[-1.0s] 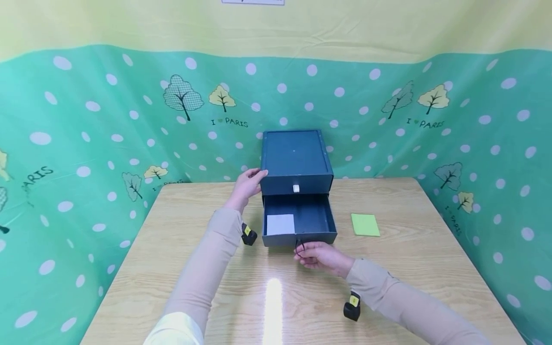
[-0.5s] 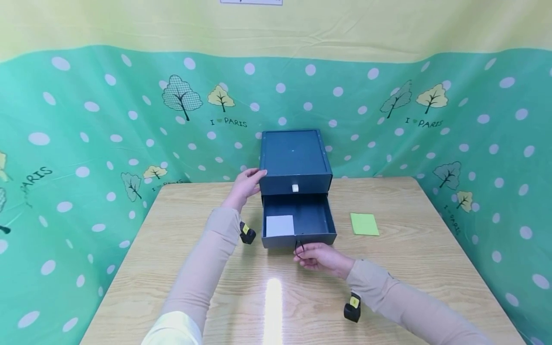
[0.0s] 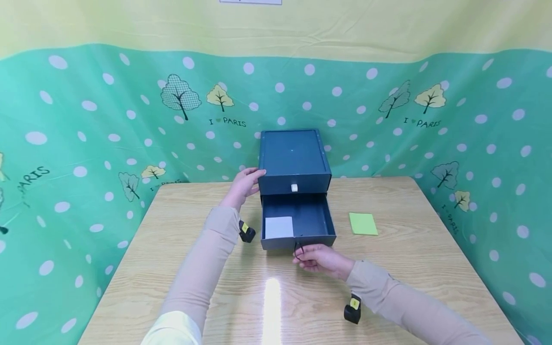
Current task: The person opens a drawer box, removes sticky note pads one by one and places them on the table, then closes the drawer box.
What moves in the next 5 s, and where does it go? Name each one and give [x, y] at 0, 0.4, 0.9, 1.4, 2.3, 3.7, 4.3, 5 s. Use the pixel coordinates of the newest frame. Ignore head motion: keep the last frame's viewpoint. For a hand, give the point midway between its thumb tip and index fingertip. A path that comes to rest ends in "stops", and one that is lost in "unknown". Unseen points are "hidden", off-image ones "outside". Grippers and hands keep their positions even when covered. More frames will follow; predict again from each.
right hand: [294, 260] [293, 262] [292, 264] [292, 265] [294, 269] [299, 286] [298, 269] [288, 240]

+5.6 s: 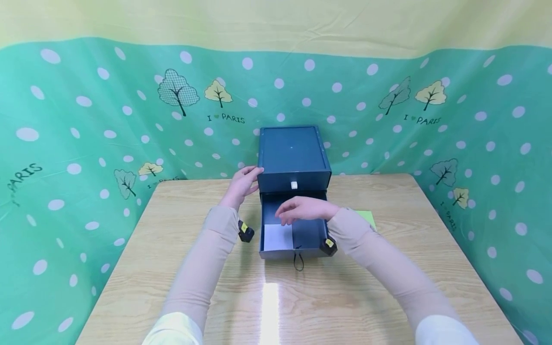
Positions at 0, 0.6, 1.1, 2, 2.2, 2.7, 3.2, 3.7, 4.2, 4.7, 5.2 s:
lavender sticky note pad: [279, 238] [279, 238] [279, 238] [279, 238] [279, 238] [279, 238] [280, 237] [281, 234] [281, 232] [282, 226] [281, 221]
right hand: [274, 218] [270, 216] [274, 228] [278, 235] [277, 235] [276, 236] [283, 232] [284, 226] [283, 222] [286, 216] [286, 212]

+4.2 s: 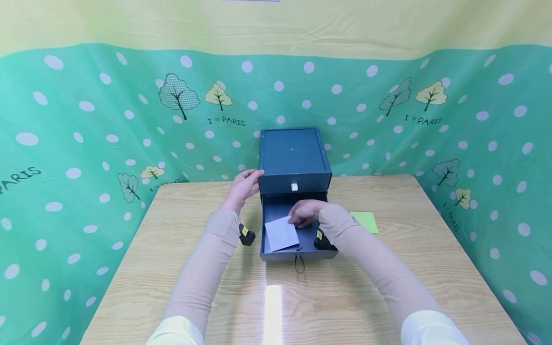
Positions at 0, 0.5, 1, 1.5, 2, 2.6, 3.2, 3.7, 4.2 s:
lavender sticky note pad: [281, 234] [283, 228] [282, 223] [282, 220] [285, 220] [296, 217] [305, 216] [315, 216] [326, 214]
right hand: [284, 224] [286, 218] [287, 214] [288, 212] [291, 212] [301, 210] [312, 207] [319, 206] [331, 206]

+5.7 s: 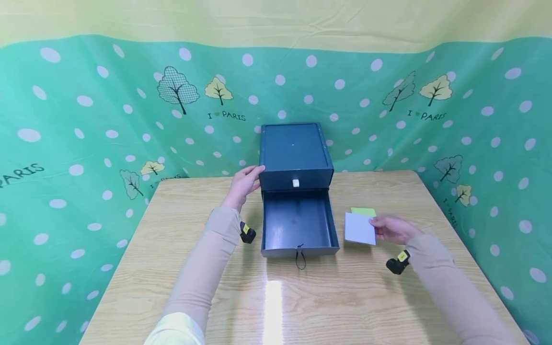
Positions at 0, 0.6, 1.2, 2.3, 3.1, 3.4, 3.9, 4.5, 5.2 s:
lavender sticky note pad: [360, 228] [369, 240] [372, 247] stops
right hand: [366, 224] [375, 235] [379, 242] [380, 243] [381, 239] [381, 239] [380, 240] [380, 240] [373, 229]

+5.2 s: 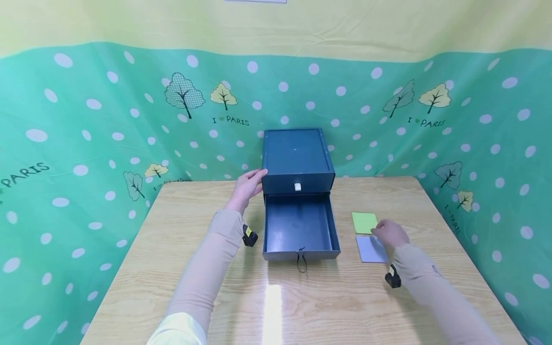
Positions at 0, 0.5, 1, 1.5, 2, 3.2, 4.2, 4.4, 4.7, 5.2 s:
right hand: [374, 232] [357, 220] [349, 212] [334, 217] [314, 240] [304, 281] [296, 277] [296, 274] stops

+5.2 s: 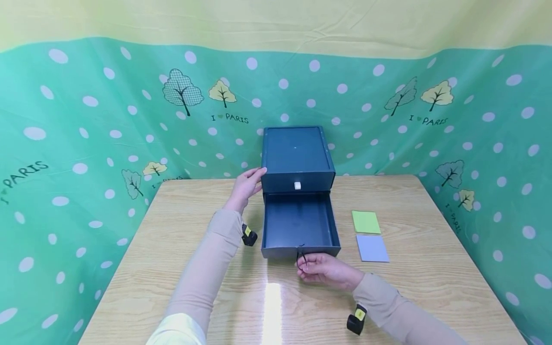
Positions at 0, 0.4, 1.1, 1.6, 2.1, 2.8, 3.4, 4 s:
dark blue drawer with black loop pull: [300, 229] [300, 226] [301, 224] [300, 222] [300, 219] [300, 216] stops
right hand: [296, 271] [296, 266] [295, 260] [295, 257] [295, 253] [294, 246] [293, 243] [293, 240]

